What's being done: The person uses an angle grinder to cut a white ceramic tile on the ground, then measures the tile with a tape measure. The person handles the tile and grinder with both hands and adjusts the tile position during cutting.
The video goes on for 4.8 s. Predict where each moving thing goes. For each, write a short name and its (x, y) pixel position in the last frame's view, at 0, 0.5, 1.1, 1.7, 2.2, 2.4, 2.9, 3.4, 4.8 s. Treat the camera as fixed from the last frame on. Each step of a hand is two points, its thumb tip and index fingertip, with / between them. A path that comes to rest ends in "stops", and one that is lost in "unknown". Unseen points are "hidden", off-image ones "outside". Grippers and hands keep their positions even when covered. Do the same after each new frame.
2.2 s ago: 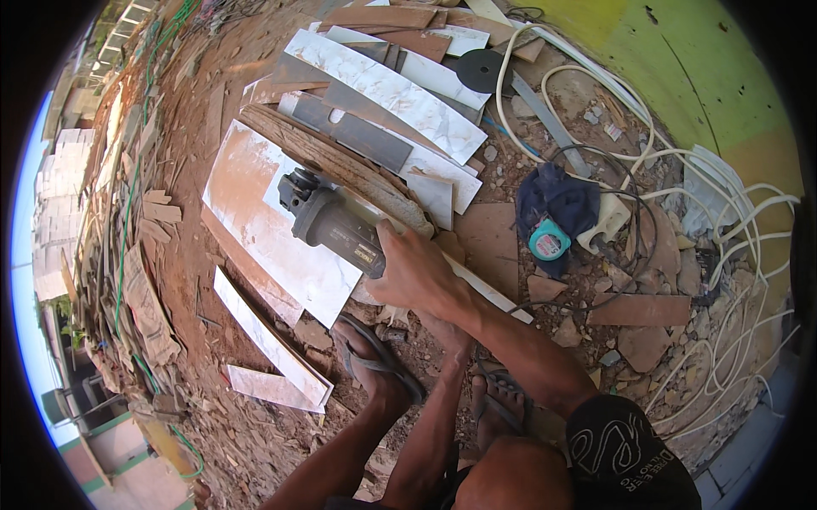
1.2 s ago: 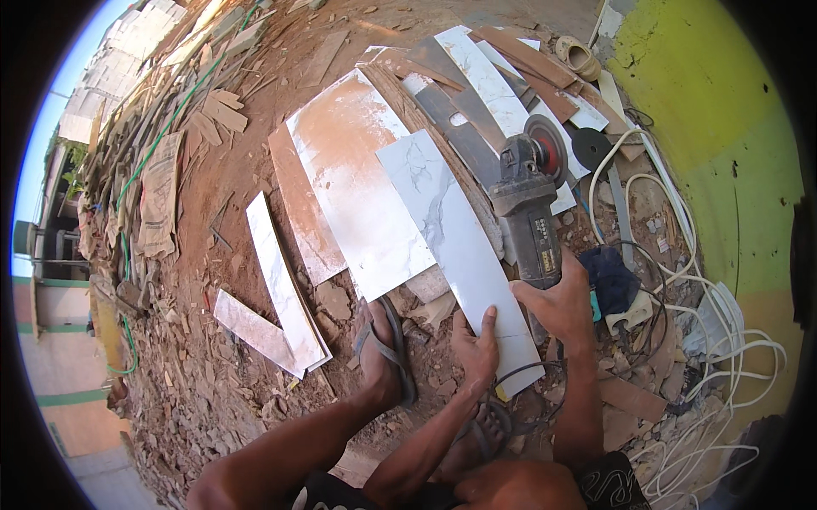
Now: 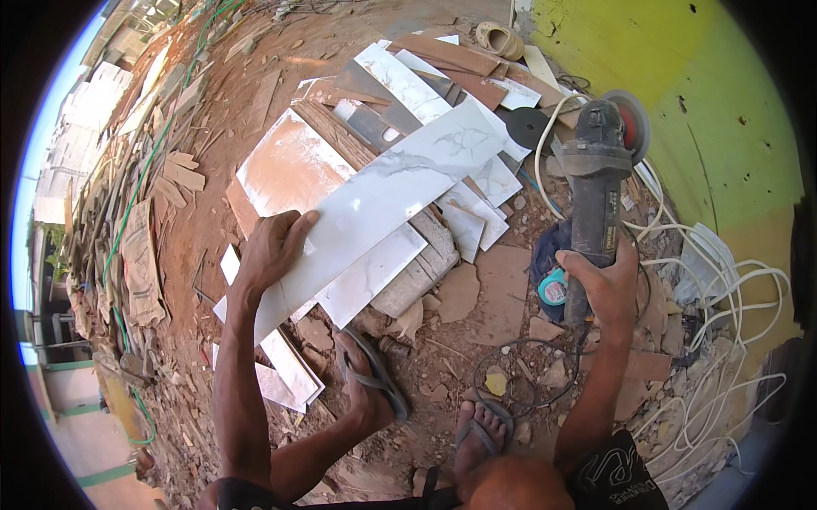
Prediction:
angle grinder: (596, 191) (592, 218) (537, 213) (530, 206) (485, 199) (474, 193) (397, 188) (375, 197) (373, 207)
narrow white marble tile strip: (364, 210) (382, 252) (405, 250) (387, 229) (372, 208) (372, 199) (341, 176) (330, 162) (331, 168)
left hand: (312, 214)/(294, 242) (358, 243)/(324, 217) (360, 191)/(347, 162) (456, 314)/(451, 310) (441, 294)/(407, 278) (440, 286)/(406, 269) (422, 278)/(357, 219) (406, 279)/(357, 217) (405, 277)/(365, 223)
right hand: (565, 256)/(579, 237) (566, 286)/(577, 262) (523, 290)/(536, 259) (518, 281)/(530, 250) (491, 274)/(504, 245) (483, 267)/(496, 241) (425, 249)/(436, 226) (403, 253)/(414, 225) (402, 265)/(413, 241)

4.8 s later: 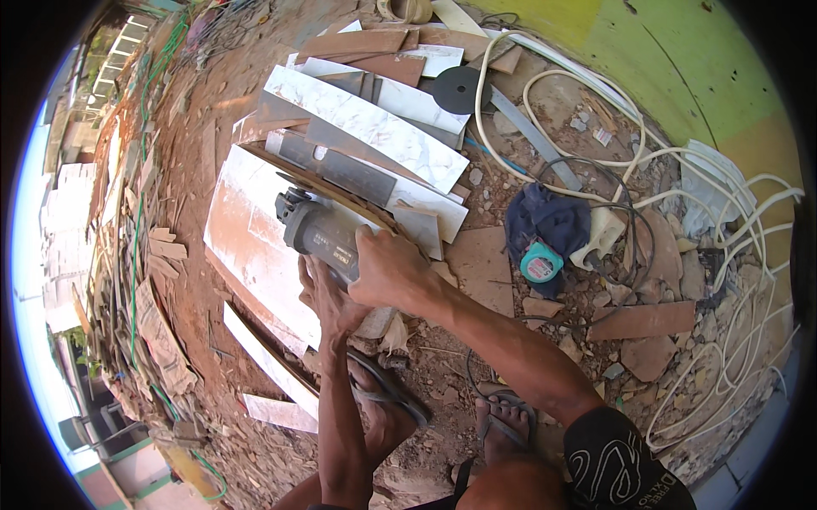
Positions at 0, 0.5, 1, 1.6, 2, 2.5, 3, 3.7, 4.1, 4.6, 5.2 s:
angle grinder: (319, 233) (334, 236) (343, 244) (357, 252) (366, 257) (381, 267) (389, 273) (398, 278) (398, 279) (380, 248) (381, 193)
narrow white marble tile strip: (274, 204) (282, 197) (288, 198) (297, 205) (302, 205) (308, 212) (311, 216) (314, 217) (314, 218) (307, 206) (307, 206)
left hand: (382, 285)/(327, 243) (379, 280)/(324, 240) (383, 286)/(322, 236) (384, 290)/(311, 236) (383, 287)/(306, 237) (386, 288)/(304, 238) (386, 290)/(303, 239) (383, 285)/(305, 238) (383, 286)/(304, 239) (393, 311)/(347, 294) (487, 317)/(463, 291)
right hand: (365, 281)/(372, 252) (381, 282)/(387, 255) (389, 291)/(396, 263) (407, 303)/(412, 273) (416, 310)/(424, 276) (432, 320)/(440, 285) (442, 326)/(449, 291) (451, 333)/(457, 293) (451, 336)/(459, 296) (426, 305)/(438, 271) (406, 272)/(415, 243)

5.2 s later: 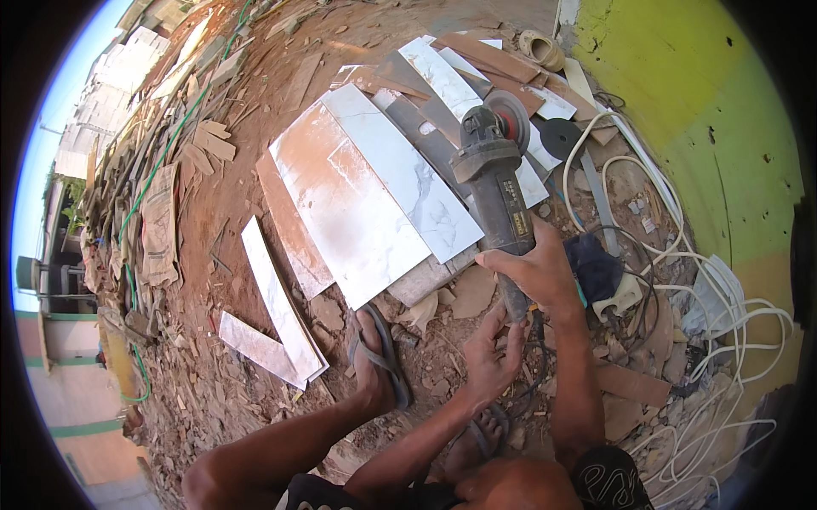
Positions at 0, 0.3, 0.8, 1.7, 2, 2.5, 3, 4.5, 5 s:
angle grinder: (495, 185) (539, 167) (578, 170) (555, 182) (547, 159) (537, 111) (531, 88) (528, 95) (529, 103)
narrow white marble tile strip: (406, 170) (412, 165) (407, 163) (241, 289) (270, 304) (275, 302) (277, 304) (272, 296) (272, 296)
left hand: (521, 324)/(509, 295) (470, 252)/(435, 235) (436, 166)/(375, 172) (266, 305)/(234, 302) (287, 308)/(271, 313) (294, 309)/(270, 316) (294, 312)/(266, 316) (289, 225)/(288, 228) (326, 223)/(350, 237)
right hand: (486, 255)/(499, 237) (520, 235)/(533, 220) (548, 239)/(564, 223) (532, 254)/(549, 236) (528, 219)/(543, 211) (533, 153)/(563, 142) (525, 121)/(561, 115) (530, 105)/(544, 81) (425, 210)/(442, 183)

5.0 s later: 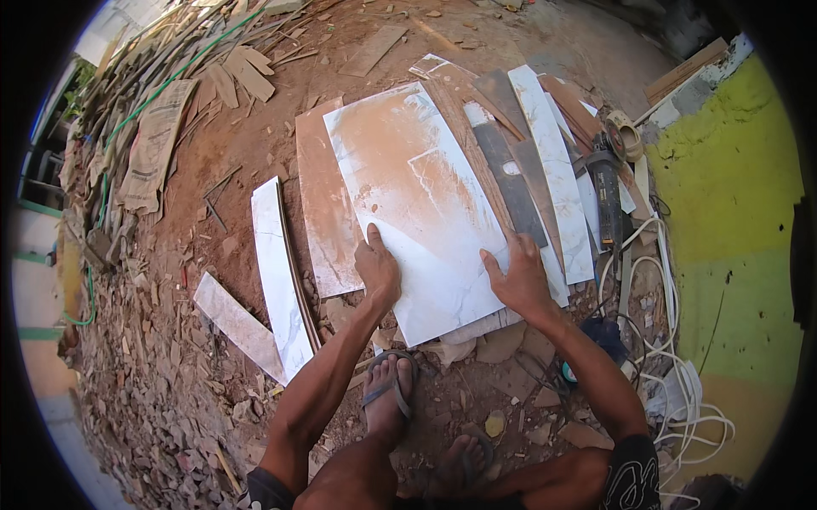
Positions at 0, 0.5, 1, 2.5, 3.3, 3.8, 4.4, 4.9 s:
large dusty white tile: (419, 210) (431, 213) (439, 255) (443, 229) (446, 221) (432, 211) (440, 214) (443, 213)
left hand: (369, 224)/(384, 245) (404, 233)/(413, 250) (400, 297)/(403, 292) (408, 312)/(407, 303) (405, 285)/(402, 294) (409, 291)/(403, 296) (417, 296)/(408, 298) (424, 301)/(409, 297)
right hand: (488, 254)/(509, 232) (509, 249)/(532, 240) (526, 302)/(542, 296) (511, 325)/(519, 308) (522, 312)/(535, 289) (588, 381)/(585, 367) (543, 363)/(539, 359) (556, 358)/(560, 349)

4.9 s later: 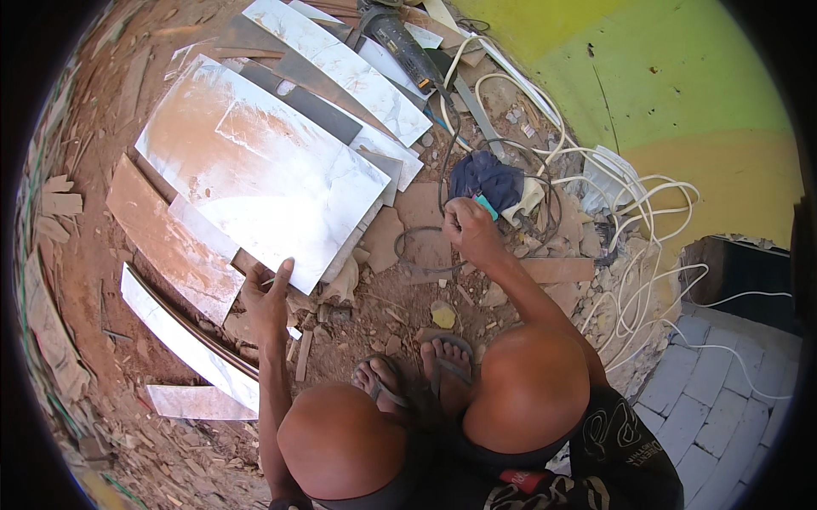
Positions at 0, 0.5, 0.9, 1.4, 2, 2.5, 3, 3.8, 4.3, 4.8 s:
teal and pink tape measure: (485, 208) (477, 212) (489, 215) (519, 173) (466, 223) (381, 192) (339, 191) (301, 170) (304, 203) (307, 254)
left hand: (289, 259)/(279, 264) (291, 232)/(254, 212) (349, 190)/(340, 150) (356, 144)/(343, 111) (475, 243)/(437, 188) (400, 217)/(365, 193) (363, 200)/(340, 198) (344, 150)/(309, 176) (328, 178)/(316, 208) (329, 208)/(321, 234)
right hand: (455, 218)/(453, 208) (473, 201)/(489, 201) (504, 201)/(500, 204) (534, 164)/(520, 172) (449, 188)/(445, 204) (390, 189)/(390, 194) (344, 191)/(349, 193) (309, 159)/(314, 161) (344, 141)/(356, 147) (367, 164)/(379, 169)

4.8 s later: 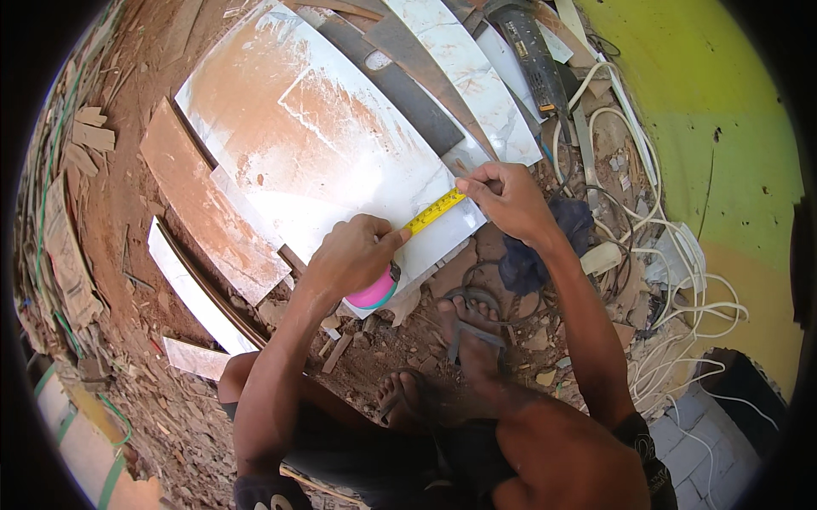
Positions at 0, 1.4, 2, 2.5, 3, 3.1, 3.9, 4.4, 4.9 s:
teal and pink tape measure: (371, 286) (377, 282) (381, 278) (383, 277) stops
left hand: (405, 231)/(387, 251) (396, 238)/(377, 258) (394, 233)/(369, 249) (393, 233)/(368, 248) (396, 236)/(373, 246) stops
right hand: (459, 186)/(468, 190) (474, 180)/(473, 179) (431, 227)/(423, 207) (421, 238)/(424, 229) stops

